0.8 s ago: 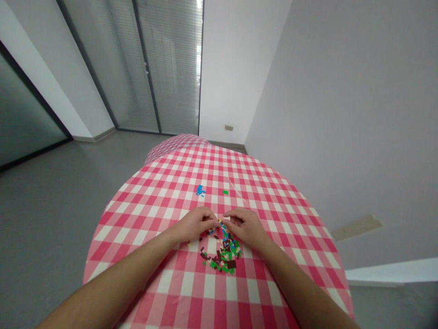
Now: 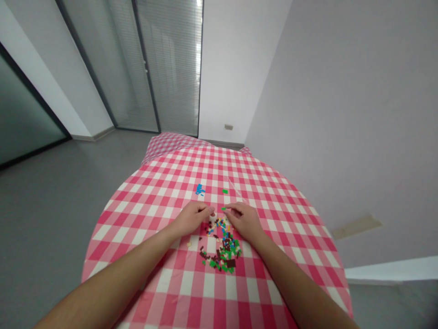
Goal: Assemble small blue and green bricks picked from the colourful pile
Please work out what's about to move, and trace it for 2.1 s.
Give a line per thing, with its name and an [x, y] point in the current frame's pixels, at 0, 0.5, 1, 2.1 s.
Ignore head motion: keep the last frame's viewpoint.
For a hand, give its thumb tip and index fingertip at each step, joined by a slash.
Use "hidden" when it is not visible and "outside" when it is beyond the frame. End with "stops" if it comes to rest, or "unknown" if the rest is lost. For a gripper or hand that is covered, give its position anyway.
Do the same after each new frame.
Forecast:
small green brick: [224, 208] [236, 199] hidden [229, 194]
right hand: [226, 210]/[224, 208] [239, 202]/[236, 201] [234, 202]/[231, 196] [231, 201]/[231, 193]

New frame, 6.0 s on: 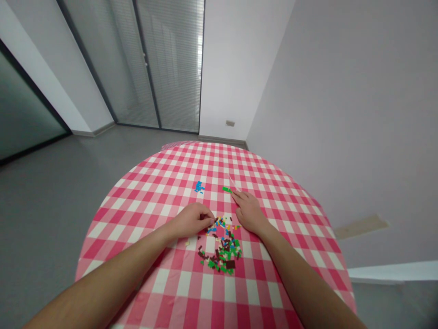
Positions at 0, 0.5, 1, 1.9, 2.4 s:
right hand: [239, 206]/[229, 194] [238, 207]/[229, 192] [231, 207]/[228, 207] [228, 228]/[224, 228] [229, 227]/[222, 226]

